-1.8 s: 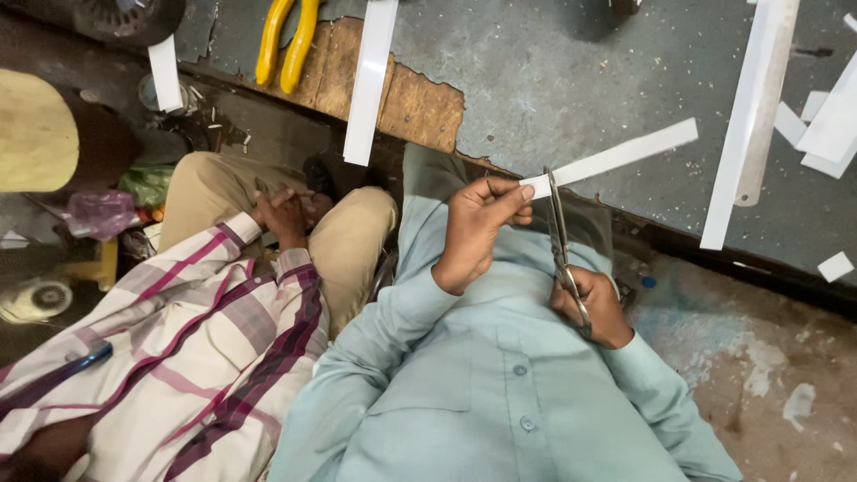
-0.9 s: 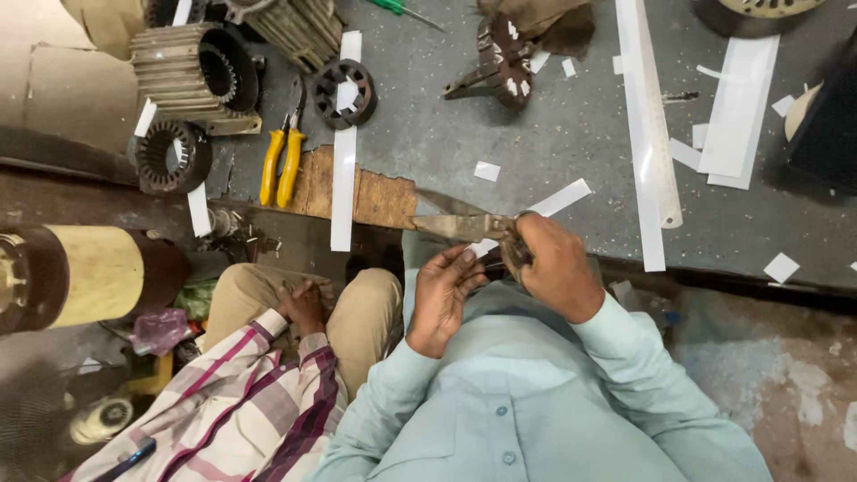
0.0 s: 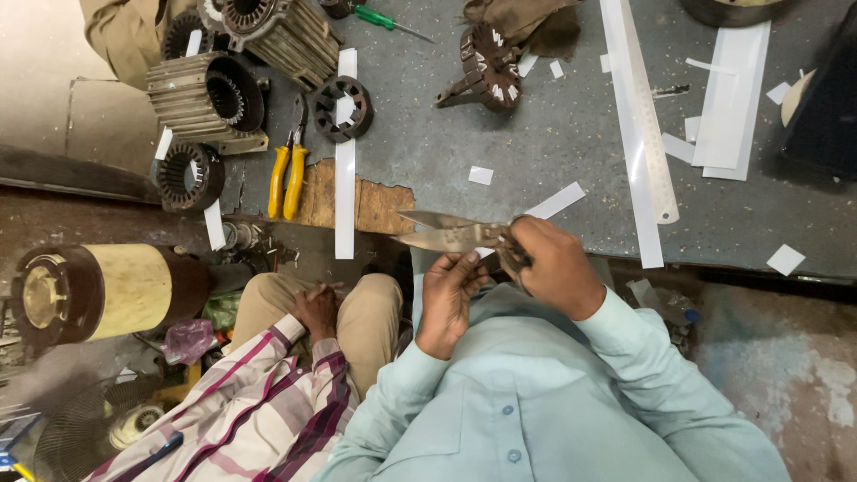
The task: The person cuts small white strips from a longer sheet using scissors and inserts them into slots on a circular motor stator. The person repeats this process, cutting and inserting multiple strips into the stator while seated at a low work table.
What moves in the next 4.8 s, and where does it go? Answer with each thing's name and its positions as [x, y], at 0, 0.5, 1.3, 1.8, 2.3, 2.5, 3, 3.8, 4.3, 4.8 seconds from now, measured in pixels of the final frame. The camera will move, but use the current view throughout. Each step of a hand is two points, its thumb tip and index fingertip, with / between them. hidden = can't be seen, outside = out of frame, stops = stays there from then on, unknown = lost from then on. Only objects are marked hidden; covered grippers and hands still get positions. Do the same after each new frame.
large metal scissors: [479, 236] [563, 295] [623, 232] [613, 191] stops
dark slotted stator with shaft: [490, 67] [490, 67] [490, 67] [490, 67] [490, 67] [490, 67] [490, 67] [468, 120] [432, 193] [434, 191]
short white strip: [540, 213] [555, 198] [606, 172] stops
small white insulation piece: [483, 252] [503, 228] [545, 230] [542, 253] [532, 249] [538, 248] [556, 237] [544, 241] [435, 196] [427, 194]
left hand: [471, 254]/[471, 254] [489, 236]/[490, 232] [533, 232]/[539, 209] [522, 278]/[527, 261] [517, 248]/[522, 234] [525, 255]/[533, 235] [489, 64]/[468, 50] [450, 115]/[442, 109] [406, 208]/[408, 183] [418, 207]/[416, 183]
right hand: [502, 254]/[514, 240] [560, 337]/[565, 325] [630, 280]/[640, 264] [554, 267]/[546, 262] [550, 251]/[546, 241] [560, 242]/[559, 234] [569, 248]/[571, 238] [555, 247]/[557, 238] [443, 201]/[446, 194] [427, 194]/[427, 172]

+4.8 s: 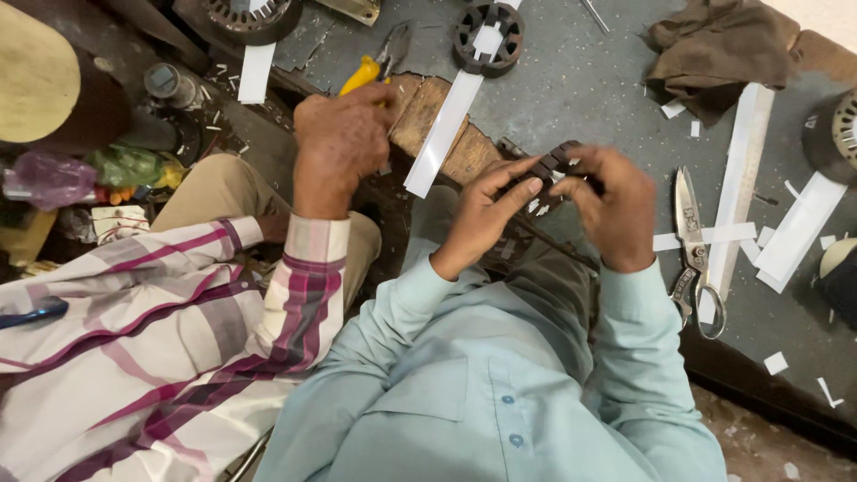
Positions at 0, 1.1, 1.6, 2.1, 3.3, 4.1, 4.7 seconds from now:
large metal scissors: [695, 254] [695, 254] [695, 254] [695, 254] [695, 254] [691, 256] [836, 366]
dark slotted stator with shaft: [556, 177] [554, 179] [554, 179] [555, 175] [551, 169] [537, 169] [545, 166]
small white insulation piece: [556, 177] [593, 204] [554, 243] [555, 188] hidden hidden hidden
left hand: [536, 184]/[541, 158] [539, 238]/[540, 218] [542, 251]/[553, 235] [533, 209]/[523, 172] [510, 191]/[498, 159] [501, 192]/[498, 171] [631, 281]/[649, 266]
right hand: [554, 177]/[571, 156] [600, 213]/[604, 207] [566, 242]/[570, 234] [563, 197]/[565, 190] [518, 199]/[578, 125] [678, 311]/[698, 288] [766, 384]/[775, 362]

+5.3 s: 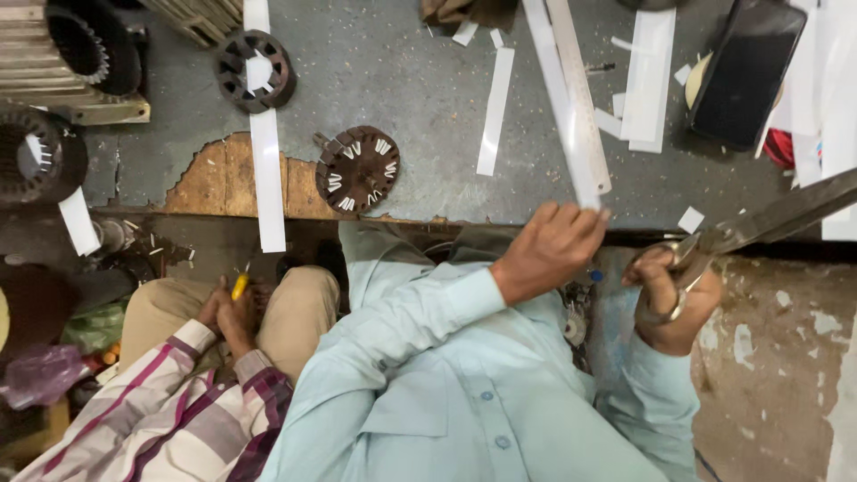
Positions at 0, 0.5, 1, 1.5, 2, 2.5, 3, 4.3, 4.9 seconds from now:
large metal scissors: [720, 238] [522, 280] [487, 268] [490, 267] [515, 242] [475, 261] [476, 262] [516, 177] [516, 177]
long white strip: [552, 67] [556, 89] [567, 126] [555, 127] [513, 90] stops
small white insulation piece: hidden hidden hidden hidden [442, 226] [420, 202] [421, 197] [403, 219] [365, 155]
left hand: [593, 234]/[611, 208] [415, 245]/[409, 232] [439, 216]/[439, 200] [441, 214]/[442, 202] [435, 226]/[436, 211] [417, 204]/[417, 182] [413, 201]/[417, 185] [388, 234]/[389, 213] [345, 179]/[331, 150]
right hand: [650, 266]/[651, 268] [518, 317]/[520, 306] [493, 308]/[496, 303] [495, 308]/[503, 308] [512, 292]/[516, 286] [489, 305]/[481, 302] [479, 300]/[484, 299] [424, 208]/[422, 198] [371, 159]/[376, 151]

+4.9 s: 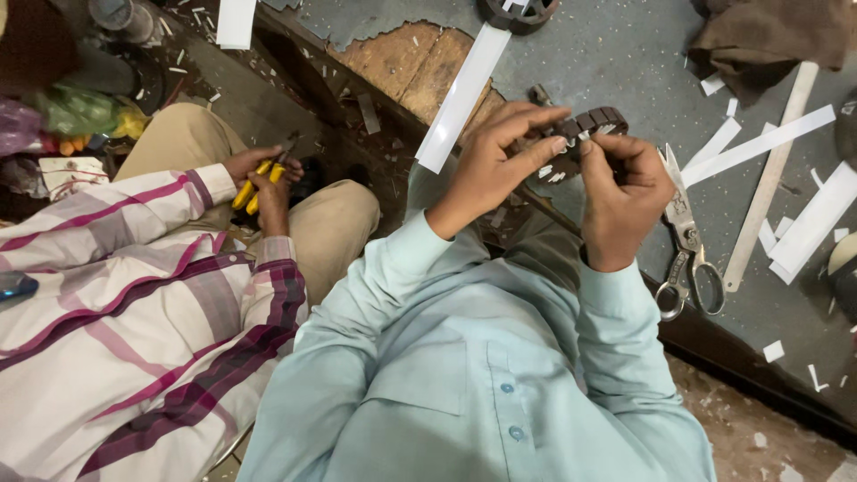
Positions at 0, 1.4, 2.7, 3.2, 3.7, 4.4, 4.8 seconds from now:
large metal scissors: [686, 234] [686, 234] [686, 234] [686, 234] [686, 234] [680, 261] [602, 292]
small white insulation piece: [584, 137] [582, 136] [578, 129] [592, 167] [605, 201] [592, 232] [611, 222]
left hand: [560, 147]/[565, 112] [569, 138]/[585, 110] [569, 132]/[585, 108] [566, 131]/[583, 108] [592, 213]/[618, 193] [590, 231]/[598, 216] [610, 222]/[618, 210]
right hand: [588, 144]/[598, 140] [586, 122]/[619, 117] [592, 133]/[603, 136] [593, 130]/[605, 131] [625, 212]/[620, 212] [662, 313]/[684, 302] [567, 320]/[568, 330]

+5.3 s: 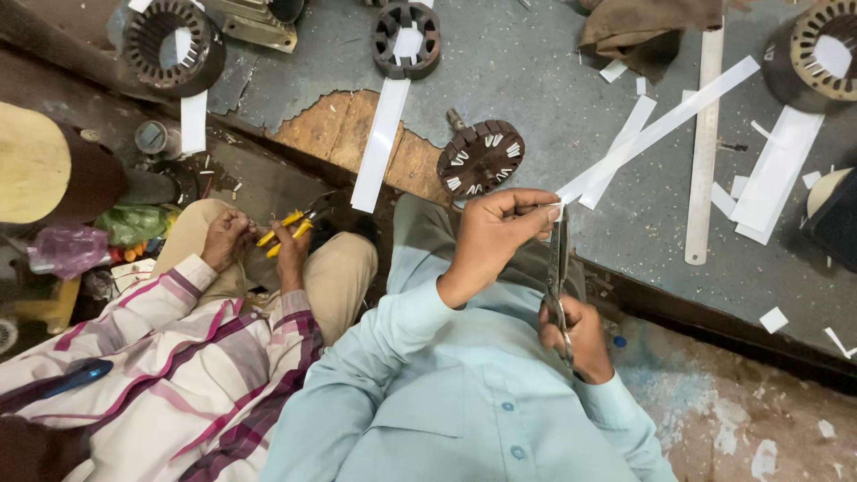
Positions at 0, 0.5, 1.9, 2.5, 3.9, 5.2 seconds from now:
large metal scissors: [557, 284] [560, 293] [735, 327] [651, 256] [582, 306] [658, 216]
long white strip: [652, 134] [652, 134] [776, 287] [678, 225] [682, 177] [682, 177]
small white insulation piece: [557, 212] [552, 216] [625, 100] stops
small white insulation piece: hidden hidden hidden hidden [543, 242] [493, 209]
left hand: [549, 212]/[555, 199] [547, 215]/[552, 204] [597, 219]/[609, 210] [522, 267]/[525, 260] [536, 244]/[533, 235] [474, 218]/[480, 199]
right hand: [543, 330]/[545, 323] [543, 335]/[557, 337] [649, 302]/[661, 309] [574, 255]/[581, 264] [557, 334]/[561, 334] [509, 208]/[508, 200]

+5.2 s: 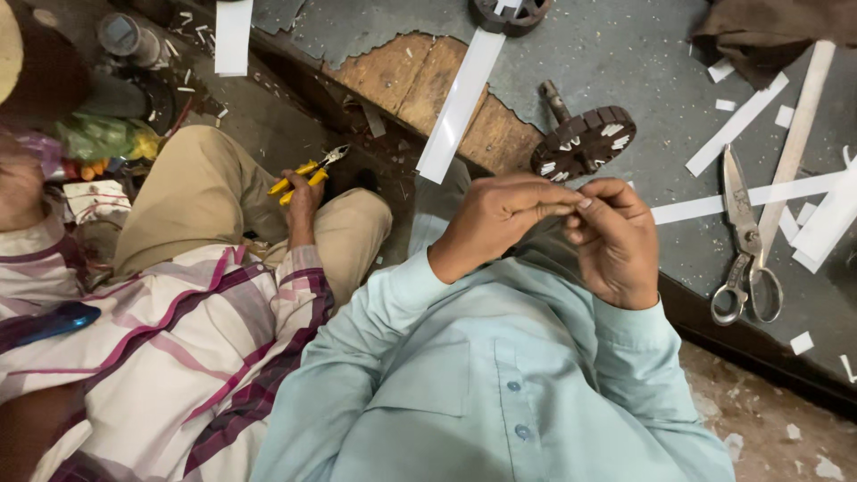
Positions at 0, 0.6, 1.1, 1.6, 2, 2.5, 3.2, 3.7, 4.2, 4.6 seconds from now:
large metal scissors: [746, 238] [746, 238] [746, 238] [746, 238] [746, 238] [743, 247] [740, 286] [679, 211] [643, 260] [631, 311]
long white strip: [757, 195] [757, 195] [757, 195] [757, 195] [757, 195] [757, 195] [757, 195] [757, 195] [718, 207] [733, 203]
small white insulation piece: [578, 202] [566, 196] [582, 139] [590, 132] [610, 157] [631, 184] [595, 236] [575, 266] [588, 240] [588, 239]
left hand: [564, 211]/[579, 192] [570, 182]/[576, 167] [569, 143]/[581, 114] [569, 138]/[583, 113] [565, 135]/[575, 103] [619, 215]/[632, 191] [697, 184]/[714, 173] [570, 263]/[575, 257] [577, 244]/[578, 238] [580, 245]/[575, 237]
right hand: [587, 202]/[589, 194] [585, 194]/[591, 180] [587, 142]/[600, 138] [609, 128]/[614, 113] [631, 147]/[647, 127] [719, 312]/[735, 305] [706, 322]/[737, 316] [669, 232]/[678, 223] [620, 261]/[634, 252] [586, 328]/[601, 325]

